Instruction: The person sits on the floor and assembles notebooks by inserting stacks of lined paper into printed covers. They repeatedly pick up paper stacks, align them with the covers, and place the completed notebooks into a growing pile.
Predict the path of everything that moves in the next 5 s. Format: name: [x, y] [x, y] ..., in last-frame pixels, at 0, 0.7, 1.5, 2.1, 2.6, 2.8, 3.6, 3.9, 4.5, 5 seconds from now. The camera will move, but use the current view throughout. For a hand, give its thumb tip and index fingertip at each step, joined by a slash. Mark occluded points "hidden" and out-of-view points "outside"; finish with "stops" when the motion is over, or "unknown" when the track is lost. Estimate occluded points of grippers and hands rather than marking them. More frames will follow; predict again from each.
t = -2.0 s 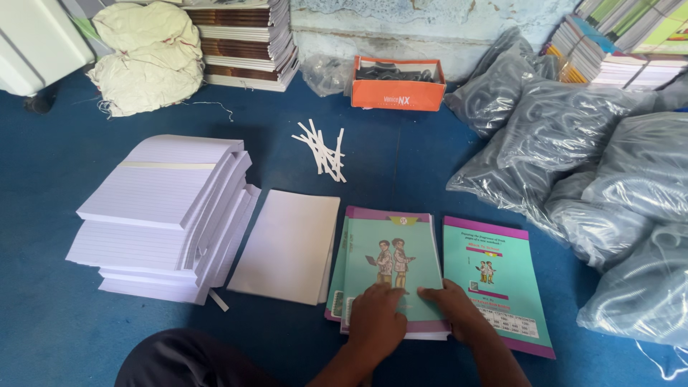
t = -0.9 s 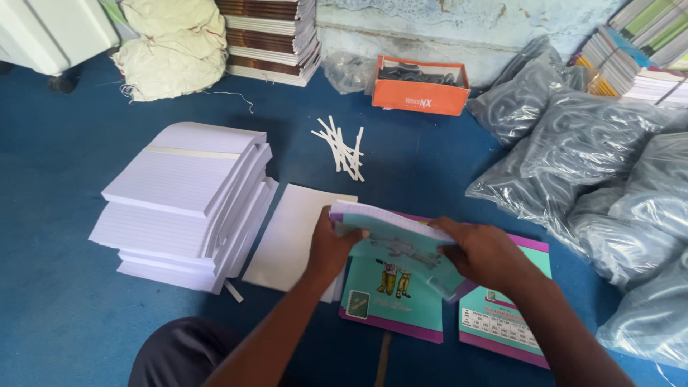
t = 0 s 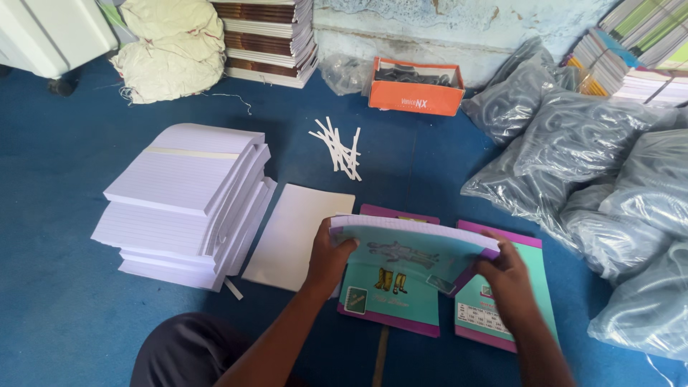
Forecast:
left hand: [355, 241]/[349, 222] [353, 241]/[347, 224] [348, 243]/[345, 221] [348, 244]/[349, 228] [347, 239]/[349, 227] [345, 235]/[341, 214] [356, 214]/[346, 217] [349, 235]/[347, 222] [354, 237]/[353, 231] [353, 241]/[354, 232]
right hand: [473, 264]/[480, 239] [456, 256]/[458, 247] [468, 259]/[464, 248] [466, 261]/[461, 255] [470, 255]/[465, 245] [471, 257]/[474, 237] [475, 236]/[473, 238] [468, 256]/[465, 251] [466, 261]/[463, 254] [471, 255]/[479, 238]

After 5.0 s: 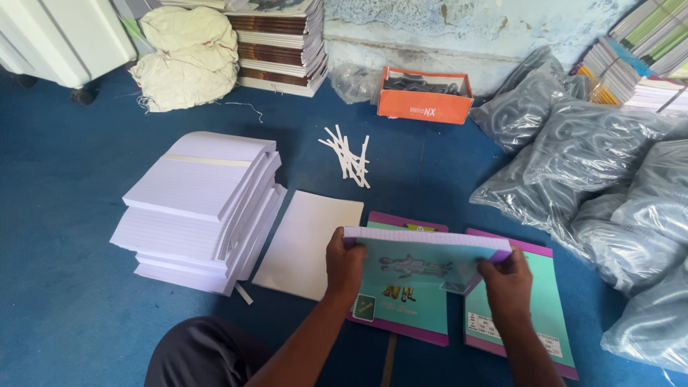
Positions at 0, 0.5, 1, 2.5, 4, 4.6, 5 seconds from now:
teal-covered notebook with lined pages: [424, 258] [423, 257] [417, 255] [431, 232] [430, 243] stops
left hand: [362, 249]/[363, 240] [363, 249]/[363, 242] [364, 248]/[364, 242] [399, 236]/[390, 220] [391, 240]/[380, 230] [392, 242]/[379, 230] [390, 243]/[384, 235]
right hand: [481, 264]/[489, 247] [467, 251]/[474, 220] [423, 260]/[424, 240] [459, 235]/[455, 225] [452, 255]/[457, 246] [449, 255]/[456, 247] [447, 259]/[453, 252]

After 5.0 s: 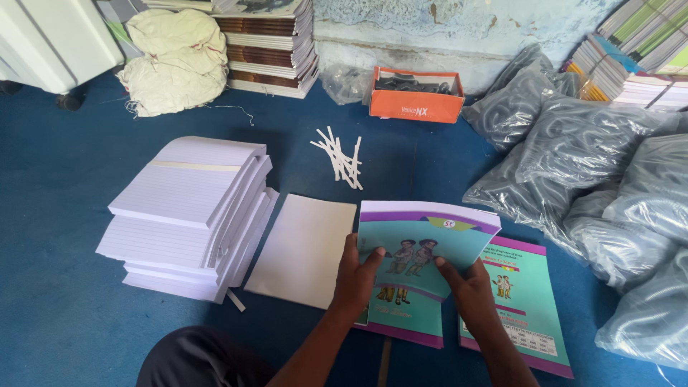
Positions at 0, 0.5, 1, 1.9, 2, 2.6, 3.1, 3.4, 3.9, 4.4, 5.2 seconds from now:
teal-covered notebook with lined pages: [423, 248] [422, 248] [423, 249] [422, 245] [422, 243] [428, 193] [426, 161] [418, 162] [412, 164] stops
left hand: [381, 249]/[375, 241] [386, 247]/[375, 241] [384, 248]/[370, 236] [381, 249]/[370, 238] [381, 247]/[370, 237] [395, 183]/[385, 173] [402, 150]/[391, 148] [395, 154]/[388, 153] [391, 158]/[384, 156] [388, 163]/[382, 161] [391, 165]/[374, 157]
right hand: [440, 263]/[445, 256] [440, 260]/[448, 251] [440, 258]/[448, 248] [449, 263]/[452, 251] [447, 263]/[447, 255] [460, 208]/[457, 202] [456, 165]/[457, 169] [446, 164]/[447, 169] [436, 166]/[438, 171] [431, 171]/[435, 174] [429, 172]/[443, 168]

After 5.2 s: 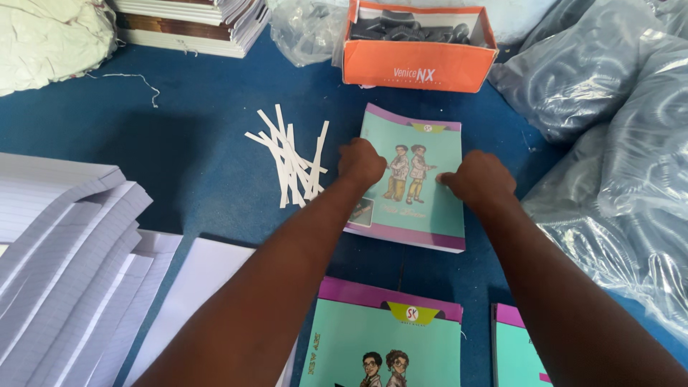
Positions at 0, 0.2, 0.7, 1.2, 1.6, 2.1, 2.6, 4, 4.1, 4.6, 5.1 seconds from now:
white paper strip: [3, 248] [3, 248] [3, 248] [3, 248] [3, 248] [3, 248] [3, 248] [3, 248] [3, 248] outside [174, 181]
left hand: [381, 163]/[356, 150] [382, 159]/[355, 142] [381, 205]/[391, 193] [377, 214]/[388, 200] [386, 215]/[400, 198] [383, 294]/[395, 266] [365, 371]/[368, 334] [63, 242]/[9, 185] [65, 229]/[6, 181] [46, 251]/[51, 243] [75, 240]/[68, 229]
right hand: [440, 181]/[463, 172] [439, 179]/[451, 165] [443, 176]/[449, 173] [446, 179]/[453, 166] [449, 191]/[455, 180] [444, 258]/[448, 243] [425, 341]/[429, 321] outside outside outside outside

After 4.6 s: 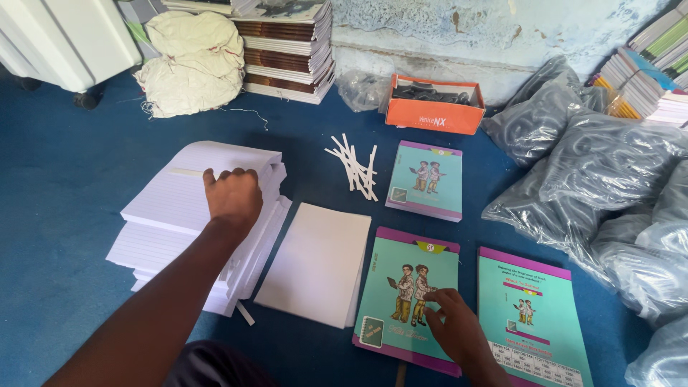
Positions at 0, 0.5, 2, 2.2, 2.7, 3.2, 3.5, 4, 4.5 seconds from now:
white paper strip: [200, 173] [314, 160] [339, 162] [324, 166] stops
bunch of lined paper: [195, 190] [195, 190] [195, 190] [195, 190] [195, 190] [195, 190] [195, 190] [195, 190] [209, 185]
left hand: [250, 190]/[249, 188] [312, 164]/[310, 160] [309, 232]/[308, 228] [313, 232]/[317, 230] [291, 201]/[293, 200] [240, 203]/[239, 183] [241, 213]/[244, 191] stops
right hand: [426, 310]/[425, 300] [423, 305]/[422, 297] [357, 189]/[375, 173] [350, 186]/[372, 170] [363, 226]/[373, 217] [329, 204]/[329, 213] [300, 165]/[299, 182] [293, 148]/[284, 172] [281, 139]/[281, 165]

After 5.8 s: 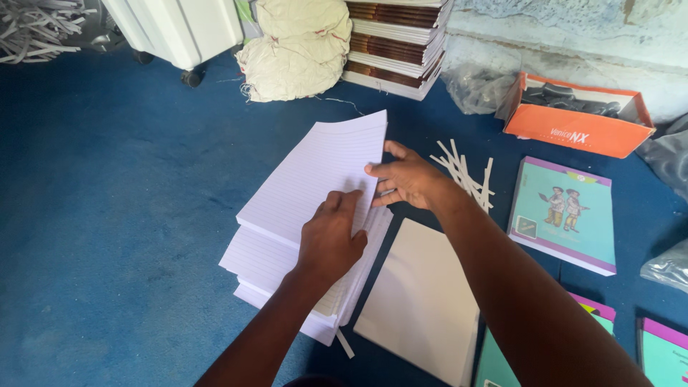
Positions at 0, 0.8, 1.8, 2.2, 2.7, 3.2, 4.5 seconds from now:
bunch of lined paper: [320, 181] [373, 199] [549, 358] [534, 358] [518, 330] [508, 321] [585, 363]
teal printed front cover: [589, 325] [589, 325] [589, 325] [589, 325] [589, 325] outside outside
left hand: [361, 236]/[355, 193] [339, 182]/[299, 154] [505, 341]/[472, 303] [491, 354]/[474, 310] [481, 341]/[458, 299] [474, 336]/[450, 297] [539, 371]/[513, 333]
right hand: [367, 169]/[376, 149] [431, 182]/[432, 154] [613, 346]/[610, 315] [592, 350]/[595, 322] [616, 345]/[610, 339] outside outside

